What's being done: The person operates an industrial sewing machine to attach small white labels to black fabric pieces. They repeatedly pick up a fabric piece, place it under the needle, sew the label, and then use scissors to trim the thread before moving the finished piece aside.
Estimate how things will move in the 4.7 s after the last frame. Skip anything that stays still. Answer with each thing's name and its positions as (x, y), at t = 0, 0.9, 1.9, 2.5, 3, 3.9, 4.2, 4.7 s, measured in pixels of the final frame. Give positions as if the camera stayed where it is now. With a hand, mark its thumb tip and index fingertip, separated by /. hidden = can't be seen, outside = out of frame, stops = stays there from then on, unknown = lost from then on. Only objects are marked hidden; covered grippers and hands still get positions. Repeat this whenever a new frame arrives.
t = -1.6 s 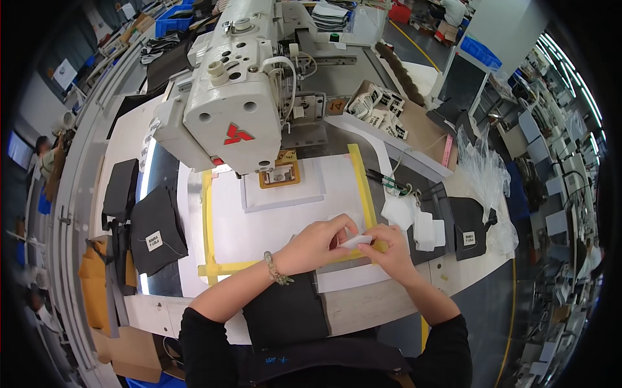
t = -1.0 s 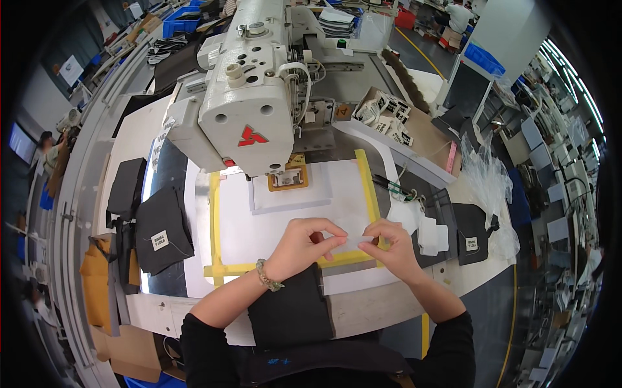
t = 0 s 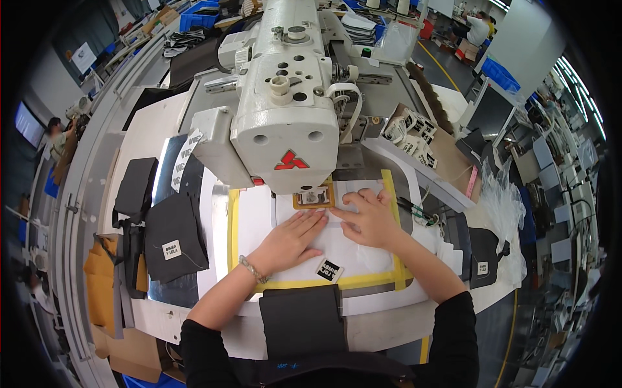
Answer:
small white backing sheet: (328, 215) (318, 203) (313, 199) stops
black and white logo label: (329, 270) (329, 270) (329, 270) (331, 267) (362, 261) (372, 269) stops
black fabric piece: (302, 319) (302, 319) (302, 319) (302, 319) (304, 321) (305, 320) (309, 300) (370, 216)
left hand: (321, 254)/(325, 218) (326, 251)/(317, 209) (327, 245)/(307, 203) (295, 250)/(296, 229) (310, 303)/(310, 301) (303, 308)/(309, 303) (314, 287)/(325, 282) (343, 254)/(356, 240)
right hand: (346, 224)/(336, 213) (339, 224)/(332, 209) (338, 224)/(333, 208) (337, 280)/(326, 273) (357, 276)/(357, 272) (354, 318)/(346, 311) (344, 321)/(328, 314) (387, 237)/(395, 200)

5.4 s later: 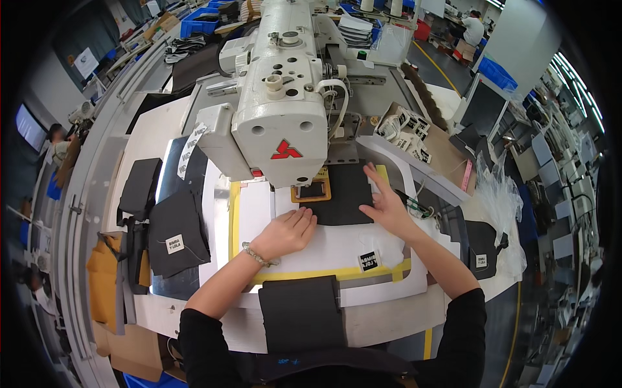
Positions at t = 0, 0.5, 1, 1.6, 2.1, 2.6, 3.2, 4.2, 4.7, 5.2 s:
black and white logo label: (368, 260) (368, 260) (368, 260) (368, 260) (368, 260) (368, 260) (368, 260) (368, 260) (366, 262) (316, 225)
black fabric piece: (337, 195) (310, 196) stops
left hand: (303, 228)/(310, 216) (283, 227)/(279, 213) (282, 229)/(277, 216) (280, 229)/(277, 222) (280, 227)/(276, 223) (280, 228)/(276, 224) (277, 228)/(276, 223) (276, 226)/(275, 222) (277, 225)/(275, 221) (306, 248)/(302, 224)
right hand: (362, 211)/(364, 171) (344, 219)/(336, 203) (343, 220)/(336, 204) (347, 221)/(341, 206) (349, 222)/(349, 210) (348, 214)/(344, 197) (353, 234)/(346, 216) (365, 248)/(358, 232) (364, 266)/(363, 263) (326, 227)/(333, 215)

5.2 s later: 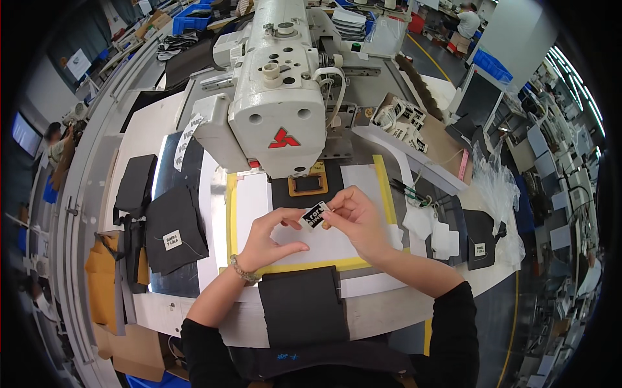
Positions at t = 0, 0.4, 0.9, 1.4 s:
black and white logo label: (315, 215) (310, 208) (307, 187) (305, 185)
left hand: (305, 239)/(301, 215) (298, 211)/(300, 203) (294, 204)/(302, 196) (299, 208)/(304, 193)
right hand: (325, 217)/(332, 205) (320, 211)/(318, 202) (324, 197)/(318, 192) (320, 195)/(315, 188)

